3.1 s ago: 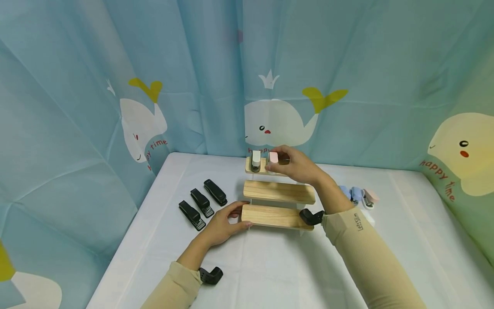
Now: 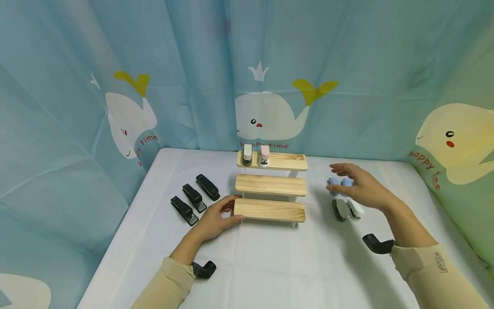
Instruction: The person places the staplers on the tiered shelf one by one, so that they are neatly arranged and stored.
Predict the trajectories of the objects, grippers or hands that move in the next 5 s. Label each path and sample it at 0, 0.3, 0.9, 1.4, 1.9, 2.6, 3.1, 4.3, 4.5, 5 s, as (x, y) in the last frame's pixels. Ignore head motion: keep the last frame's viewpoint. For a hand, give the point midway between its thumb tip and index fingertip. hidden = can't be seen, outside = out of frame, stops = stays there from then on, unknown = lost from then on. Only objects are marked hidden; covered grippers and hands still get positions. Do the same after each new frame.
small pale green stapler: (340, 209) (340, 209) (340, 209) (340, 209) (340, 209) (339, 208) (338, 207) (336, 192) (336, 187) (332, 179)
right hand: (338, 177) (342, 183) (347, 195) (349, 204) (347, 208) (346, 209) (344, 208) (341, 190) (341, 187) (339, 178)

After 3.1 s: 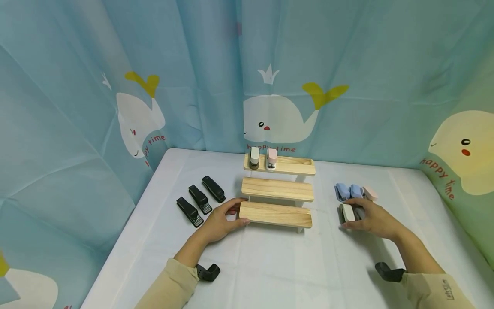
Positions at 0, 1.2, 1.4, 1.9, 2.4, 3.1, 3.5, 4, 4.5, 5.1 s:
small pale green stapler: (347, 214) (345, 198) (345, 193) (341, 185) (333, 175) (319, 165) (311, 161) (302, 160) (294, 159) (290, 159)
right hand: (352, 215) (350, 196) (349, 192) (348, 184) (339, 174) (325, 165) (317, 162) (308, 158) (299, 158) (295, 159)

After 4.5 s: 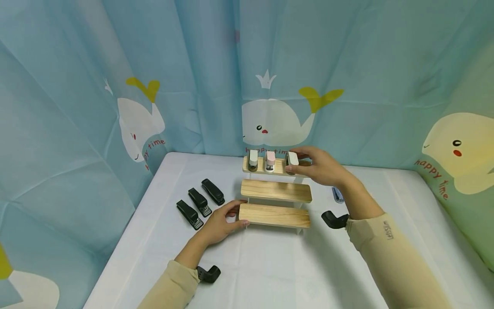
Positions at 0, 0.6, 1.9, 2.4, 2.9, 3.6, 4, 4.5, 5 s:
right hand: (297, 160) (293, 161) (291, 161) (298, 162) (308, 163) (322, 169) (333, 177) (350, 185) (367, 197)

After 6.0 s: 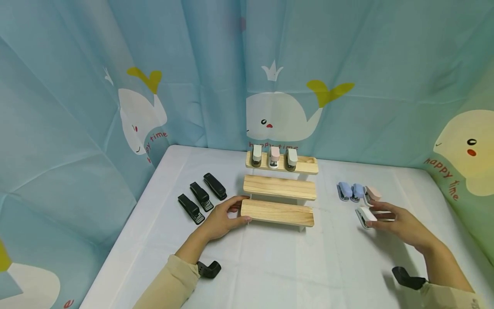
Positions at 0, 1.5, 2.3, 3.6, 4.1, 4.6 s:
small white stapler: (366, 216) (365, 215) (364, 213) (348, 202) (341, 194) (336, 182)
right hand: (377, 214) (373, 215) (372, 214) (355, 202) (348, 193) (343, 182)

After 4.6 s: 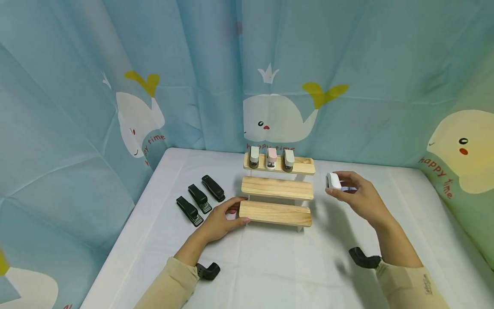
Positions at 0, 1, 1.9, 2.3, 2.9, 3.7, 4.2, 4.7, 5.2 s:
small white stapler: (333, 182) (315, 161) (305, 159) stops
right hand: (340, 182) (322, 161) (311, 158) (311, 159) (311, 159) (325, 161) (337, 166) (347, 174) (350, 183)

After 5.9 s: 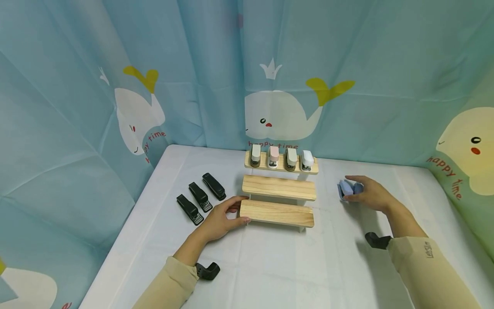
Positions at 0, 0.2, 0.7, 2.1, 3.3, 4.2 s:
small blue stapler: (345, 190) (345, 190) (345, 189) (340, 194) (330, 192) (305, 193)
right hand: (355, 188) (354, 189) (353, 188) (346, 191) (337, 190) (312, 191)

